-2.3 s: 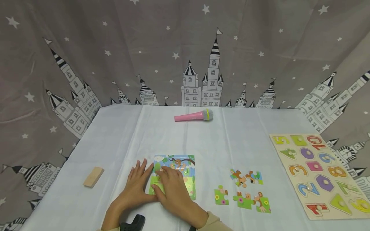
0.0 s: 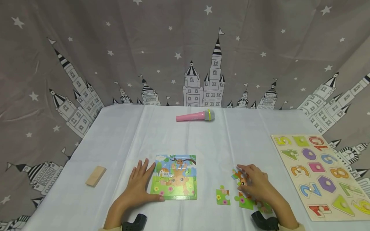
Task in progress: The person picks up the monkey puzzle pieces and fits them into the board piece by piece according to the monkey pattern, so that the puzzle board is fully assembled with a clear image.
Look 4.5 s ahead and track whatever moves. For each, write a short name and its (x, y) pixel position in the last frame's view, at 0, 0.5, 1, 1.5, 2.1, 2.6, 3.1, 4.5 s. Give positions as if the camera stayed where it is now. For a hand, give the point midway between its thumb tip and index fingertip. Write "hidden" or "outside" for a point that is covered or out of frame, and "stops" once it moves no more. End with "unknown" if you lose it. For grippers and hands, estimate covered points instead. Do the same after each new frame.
jigsaw piece with left half of monkey face: (239, 177) (239, 177) (242, 178) (242, 179) (225, 175) (192, 164) (179, 172) (175, 175)
right hand: (230, 175) (230, 176) (231, 177) (232, 179) (214, 170) (183, 159) (168, 164) (167, 171)

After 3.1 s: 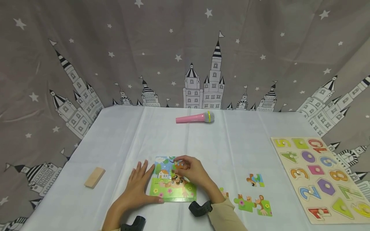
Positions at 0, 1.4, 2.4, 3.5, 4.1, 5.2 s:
right hand: (168, 166) (167, 172) (166, 185) (164, 191) (164, 192) (237, 174)

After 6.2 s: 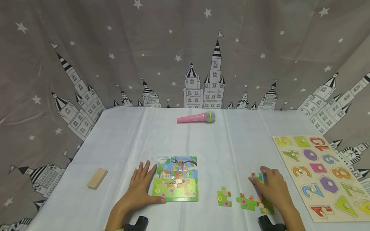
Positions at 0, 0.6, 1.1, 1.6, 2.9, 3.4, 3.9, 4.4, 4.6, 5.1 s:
blue-green jigsaw piece with monkey eye and ear: (257, 178) (257, 178) (258, 177) (257, 179) (229, 178) (205, 175) (189, 175) stops
right hand: (248, 172) (249, 174) (250, 175) (245, 176) (219, 175) (196, 172) (181, 172) stops

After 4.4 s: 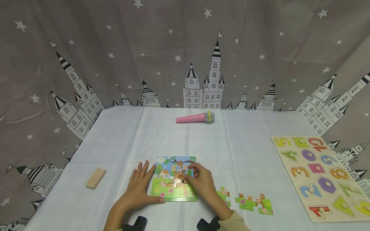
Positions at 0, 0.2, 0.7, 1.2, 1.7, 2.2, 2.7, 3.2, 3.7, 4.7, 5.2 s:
right hand: (179, 171) (178, 172) (179, 171) (179, 171) (179, 172) (183, 171) (201, 173) (212, 185) (213, 194) (214, 194) (212, 192)

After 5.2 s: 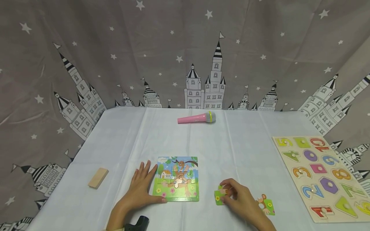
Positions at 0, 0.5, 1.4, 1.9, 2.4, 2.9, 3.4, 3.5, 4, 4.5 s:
green corner jigsaw piece with yellow and pink flowers: (221, 196) (218, 196) (178, 186) (163, 188) stops
right hand: (214, 192) (211, 188) (171, 178) (157, 180) (157, 183) (158, 185) (157, 185) (157, 186) (156, 186) (160, 183)

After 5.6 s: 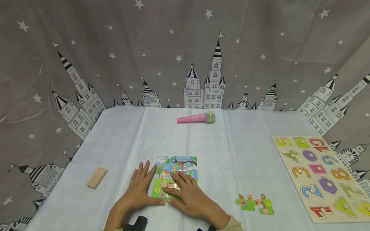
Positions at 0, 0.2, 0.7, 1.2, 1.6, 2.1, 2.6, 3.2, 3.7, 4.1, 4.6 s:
right hand: (158, 194) (158, 193) (156, 193) (155, 193) (156, 195) (156, 196) (156, 196) (160, 188) (199, 175) (231, 179) (242, 189)

